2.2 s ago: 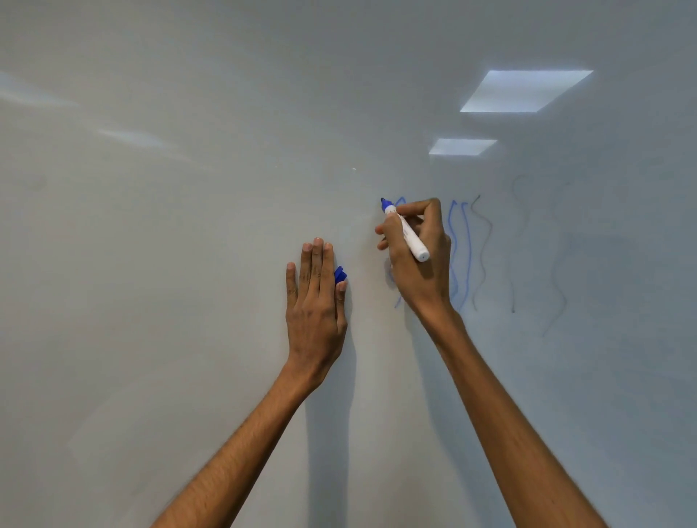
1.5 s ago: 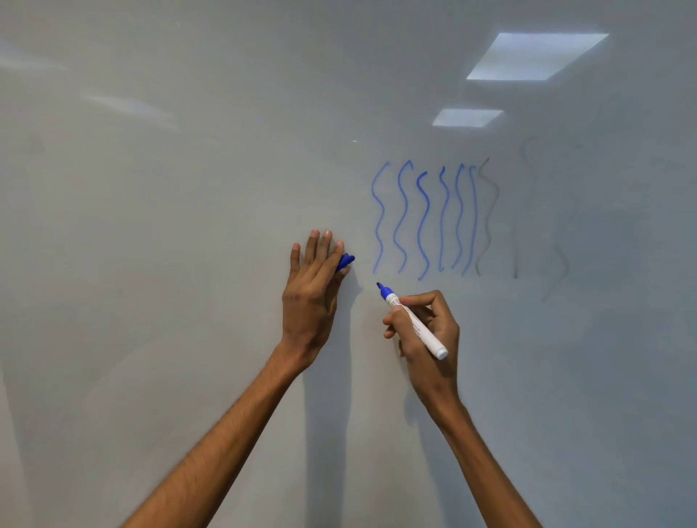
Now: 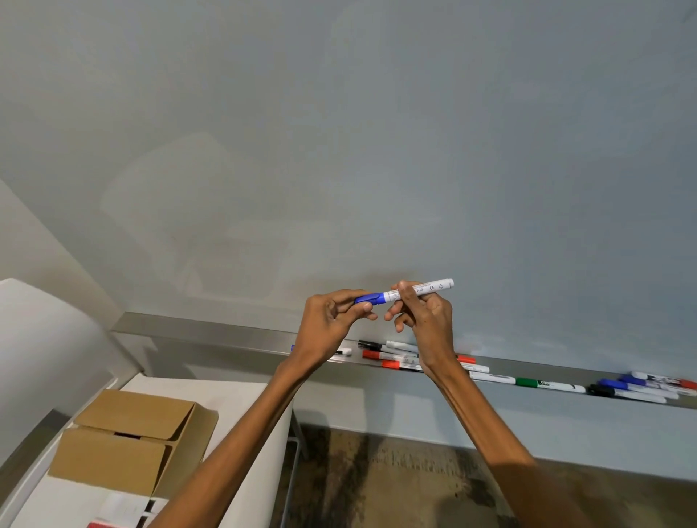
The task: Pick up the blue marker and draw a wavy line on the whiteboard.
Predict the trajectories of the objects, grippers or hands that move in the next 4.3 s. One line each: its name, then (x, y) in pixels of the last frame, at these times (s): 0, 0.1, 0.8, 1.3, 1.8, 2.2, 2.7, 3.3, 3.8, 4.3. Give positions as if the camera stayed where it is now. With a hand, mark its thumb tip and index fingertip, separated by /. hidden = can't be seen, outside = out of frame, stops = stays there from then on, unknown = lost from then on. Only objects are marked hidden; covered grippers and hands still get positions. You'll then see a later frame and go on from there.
blue marker: (405, 292) (407, 296) (358, 313) (324, 332) (315, 345) stops
blue marker cap: (368, 299) (371, 303) (328, 314) (301, 335) (299, 344) (301, 345) (295, 343) stops
left hand: (369, 304)/(372, 294) (371, 307)/(375, 297) (329, 320)/(330, 309) (298, 338)/(301, 328) (291, 342)/(294, 340) (294, 347)/(297, 337) (352, 341)/(344, 344) (383, 360)/(390, 346) (372, 353)/(379, 343) (377, 353)/(380, 343)
right hand: (402, 284)/(391, 291) (404, 288)/(392, 294) (386, 309)/(382, 309) (346, 333)/(342, 330) (341, 350)/(337, 353) (345, 357)/(341, 348) (391, 343)/(389, 342) (419, 367)/(413, 352) (435, 368)/(426, 352) (422, 354)/(420, 345)

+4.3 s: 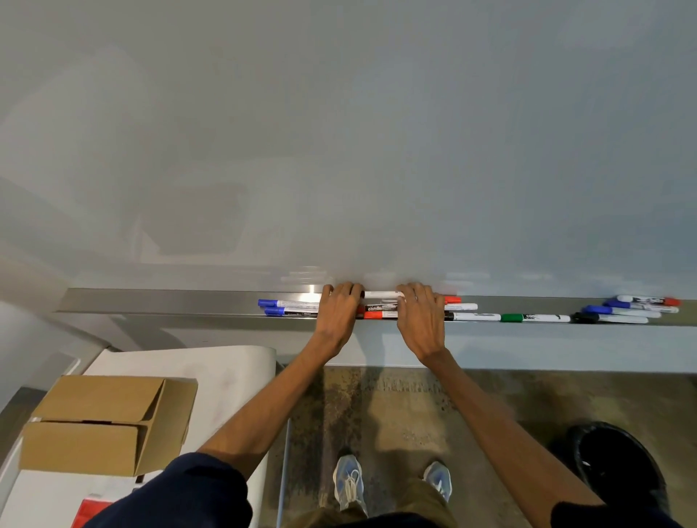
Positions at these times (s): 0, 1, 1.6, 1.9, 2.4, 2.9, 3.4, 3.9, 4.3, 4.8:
black marker: (379, 295) (405, 295) (441, 219) outside hidden hidden hidden hidden hidden hidden
black marker cap: hidden (387, 289) (354, 181) outside hidden hidden hidden hidden hidden outside
left hand: (356, 305)/(358, 294) (377, 291)/(383, 283) (353, 190)/(359, 168) outside unknown
right hand: (404, 301)/(401, 292) (393, 292)/(408, 294) (407, 218)/(435, 208) outside unknown

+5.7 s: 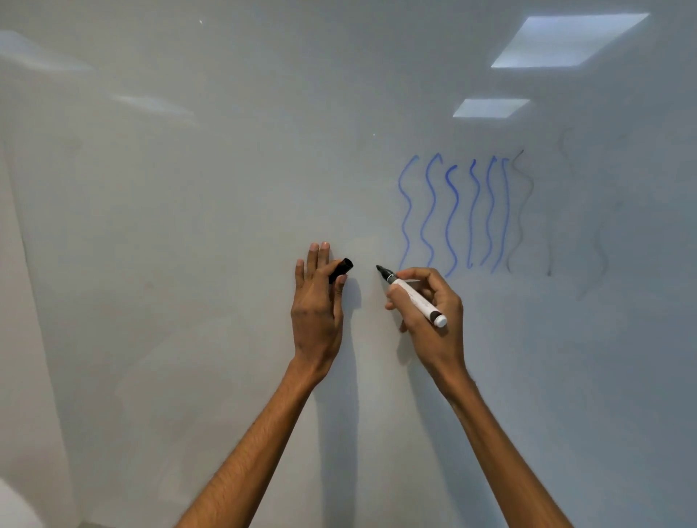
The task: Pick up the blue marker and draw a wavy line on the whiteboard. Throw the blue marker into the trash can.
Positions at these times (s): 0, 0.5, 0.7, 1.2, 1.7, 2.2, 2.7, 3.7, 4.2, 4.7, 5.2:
black marker: (413, 296) (431, 356) (432, 387) (473, 457) (477, 525) outside outside outside outside outside hidden
black marker cap: (342, 269) (372, 380) (398, 417) (446, 487) outside outside outside outside hidden hidden hidden
left hand: (341, 277)/(339, 258) (372, 391)/(367, 368) (400, 427)/(393, 404) (451, 493)/(452, 473) outside outside outside outside outside outside outside
right hand: (394, 286)/(399, 283) (413, 363)/(411, 368) (422, 392)/(421, 398) (462, 466)/(457, 477) outside outside outside outside outside outside outside

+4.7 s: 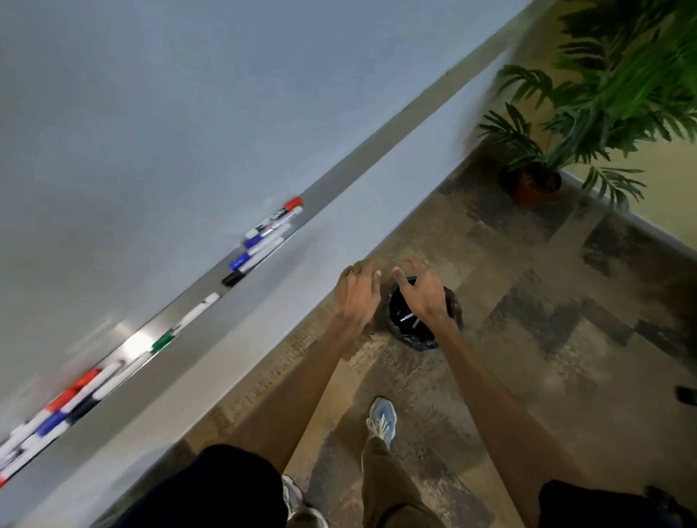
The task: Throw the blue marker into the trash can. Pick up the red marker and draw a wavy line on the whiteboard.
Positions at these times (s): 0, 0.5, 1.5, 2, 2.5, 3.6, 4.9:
left hand: (375, 268)/(373, 259) (195, 325)/(202, 320) outside outside outside unknown
right hand: (394, 268)/(405, 262) (236, 313)/(242, 304) outside outside outside unknown

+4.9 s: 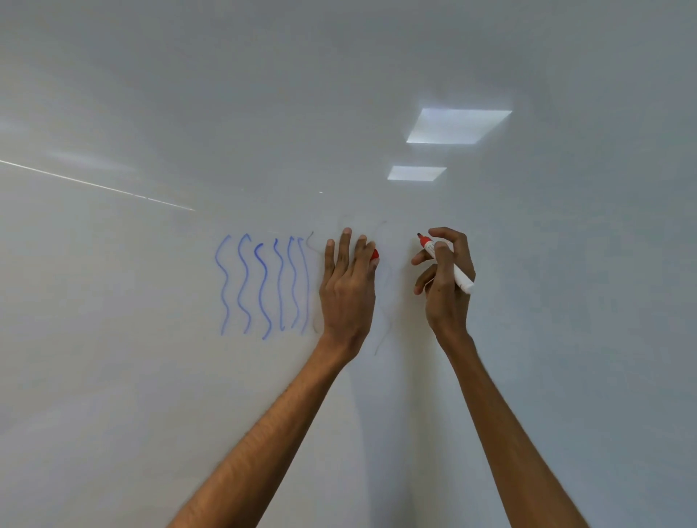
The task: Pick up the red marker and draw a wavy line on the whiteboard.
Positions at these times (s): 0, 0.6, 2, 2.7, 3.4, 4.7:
red marker with printed label: (446, 263) (436, 307) (470, 360) (488, 502) outside outside
red marker cap: (375, 255) (378, 260) (395, 322) (422, 507) outside outside
left hand: (371, 262)/(364, 242) (376, 265)/(368, 246) (397, 327)/(390, 312) (431, 519)/(418, 488) outside outside
right hand: (439, 244)/(430, 237) (427, 288)/(427, 293) (447, 344)/(449, 335) (469, 499)/(458, 500) outside outside

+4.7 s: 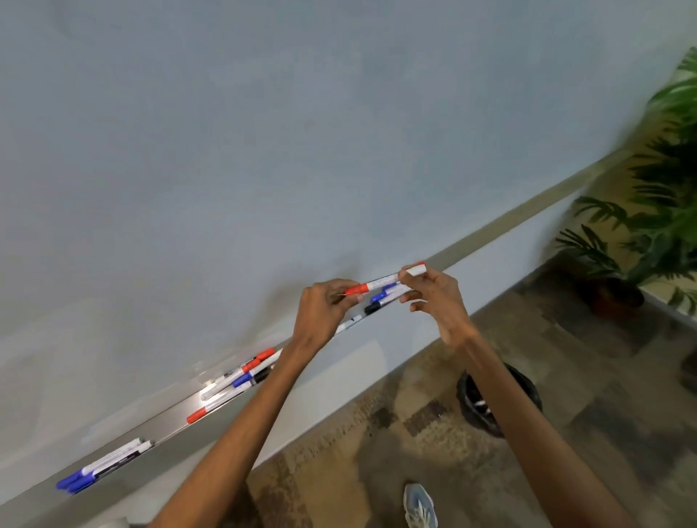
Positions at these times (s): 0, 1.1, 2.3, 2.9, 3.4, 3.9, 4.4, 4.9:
red marker with printed label: (384, 281) (538, 353) (510, 359) hidden hidden hidden hidden hidden
red marker cap: (354, 291) (523, 351) (503, 355) hidden hidden hidden hidden hidden
red marker with white barrel: (231, 379) (231, 379) (231, 379) (231, 379) (231, 379) (230, 380) (227, 380) (216, 364)
left hand: (360, 298)/(361, 291) (523, 351)/(527, 345) (492, 311)/(492, 309) (337, 319)/(334, 314) (205, 378)/(208, 371) (197, 399)/(206, 384) (198, 404)/(203, 394) (200, 395)/(204, 388)
right hand: (401, 276)/(400, 274) (544, 363)/(536, 354) (503, 316)/(505, 318) (359, 317)/(361, 306) (239, 362)/(235, 357) (242, 378)/(232, 374) (240, 380)/(233, 369) (203, 364)/(204, 355)

